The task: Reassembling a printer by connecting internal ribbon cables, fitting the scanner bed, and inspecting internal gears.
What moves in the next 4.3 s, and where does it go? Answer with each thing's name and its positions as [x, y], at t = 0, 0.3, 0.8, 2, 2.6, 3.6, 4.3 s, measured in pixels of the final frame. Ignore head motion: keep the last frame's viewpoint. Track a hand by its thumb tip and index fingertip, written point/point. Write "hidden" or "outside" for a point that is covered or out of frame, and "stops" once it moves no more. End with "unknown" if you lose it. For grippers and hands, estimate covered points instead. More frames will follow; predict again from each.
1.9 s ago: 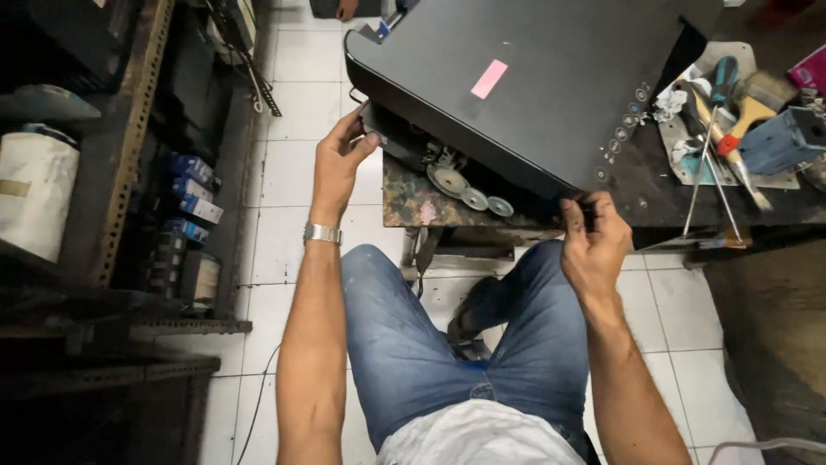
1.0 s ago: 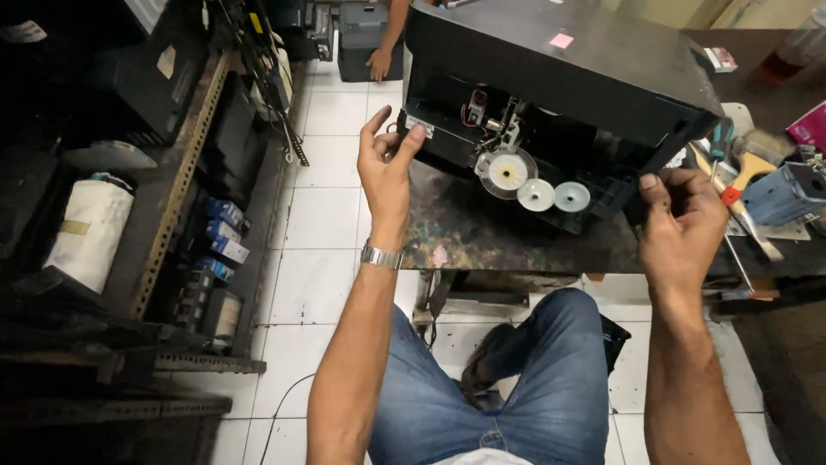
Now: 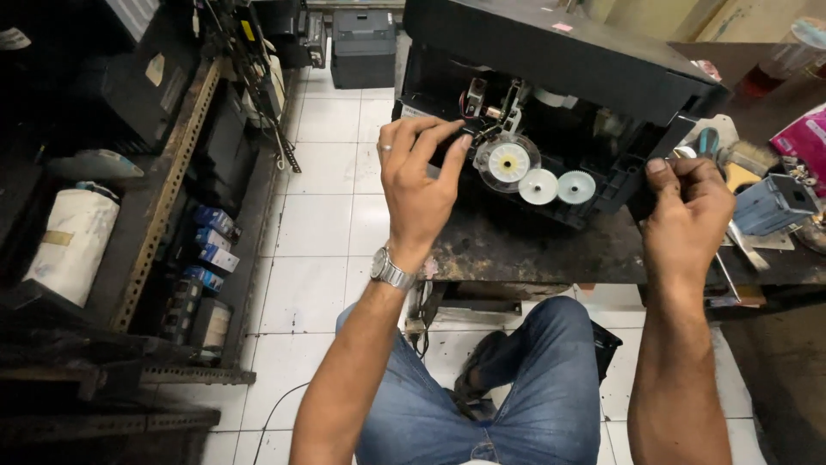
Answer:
black printer: [555, 97] [553, 98] [555, 98] [550, 109] [545, 103] [532, 116] [531, 106]
left hand: [467, 136]/[459, 130] [489, 129]/[482, 129] [511, 186]/[496, 202] [405, 191]/[426, 210] [588, 216]/[467, 206] [585, 266]/[553, 235] [598, 231]/[596, 230]
right hand: [656, 162]/[663, 178] [658, 162]/[667, 178] [667, 149]/[673, 165] [654, 161]/[664, 179] [643, 172]/[647, 183] [648, 174]/[648, 182] [638, 172]/[632, 179]

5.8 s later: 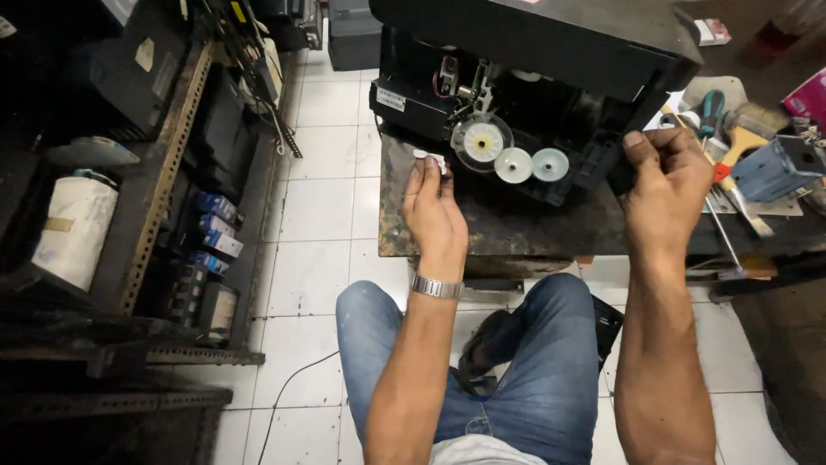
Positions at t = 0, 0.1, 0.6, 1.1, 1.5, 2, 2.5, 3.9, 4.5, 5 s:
black printer: [532, 75] [531, 74] [526, 71] [523, 70] [524, 76] [528, 77] [515, 78] [515, 90] stops
small crumpled white tissue: [431, 160] [434, 163] [532, 204] [455, 172] [371, 140] [401, 153] [510, 210] [501, 233] [506, 223] [519, 191]
left hand: [432, 165]/[429, 158] [435, 166]/[431, 162] [526, 206]/[521, 200] [455, 171]/[448, 170] [365, 143]/[360, 140] [400, 155]/[390, 149] [505, 206]/[501, 203] [492, 234]/[498, 224] [508, 216]/[510, 206] [517, 198]/[514, 189]
right hand: [632, 137]/[639, 151] [633, 138]/[640, 151] [627, 136]/[633, 148] [612, 140]/[611, 150] [609, 146]/[612, 156] [609, 148]/[615, 161] [605, 152]/[606, 160] [602, 167]/[602, 178] [599, 169]/[600, 177] [595, 171]/[596, 180]

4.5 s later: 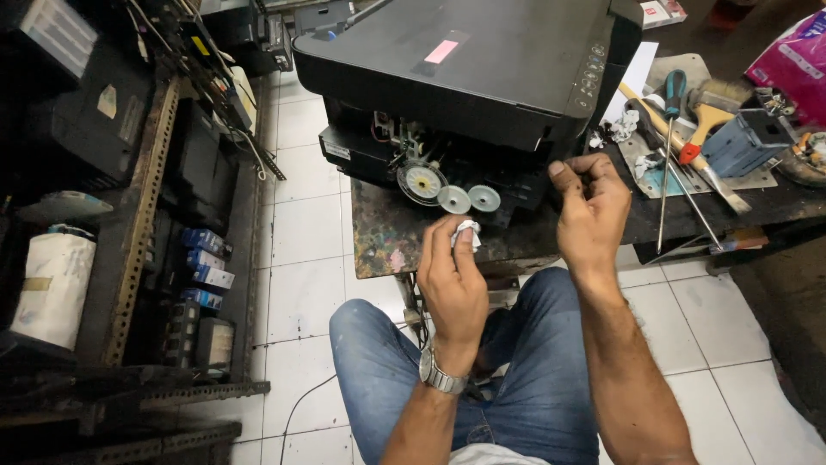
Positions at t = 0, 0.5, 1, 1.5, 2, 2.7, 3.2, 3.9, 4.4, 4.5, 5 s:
black printer: [462, 90] [461, 94] [462, 99] [461, 102] [462, 101] [469, 97] [469, 103] [463, 101] [448, 104] [446, 107] [448, 112]
small crumpled white tissue: [467, 234] [476, 200] [477, 226] [474, 229] [486, 259] hidden hidden hidden hidden hidden hidden
left hand: [467, 226]/[469, 216] [475, 207]/[471, 199] [470, 221]/[469, 216] [476, 218]/[475, 210] [493, 255]/[492, 250] [549, 223]/[558, 228] [441, 262]/[441, 268] [390, 166]/[384, 162] [387, 178]/[384, 179] [386, 182]/[382, 182] [384, 193]/[380, 194]
right hand: [558, 166]/[561, 174] [555, 168]/[557, 177] [553, 173]/[554, 183] [549, 176]/[550, 186] [554, 176]/[555, 187] [551, 177]/[551, 187] [548, 186]/[552, 196] [536, 192]/[538, 198] [515, 218]/[518, 219] [514, 224]/[519, 224] [602, 237]/[592, 259]

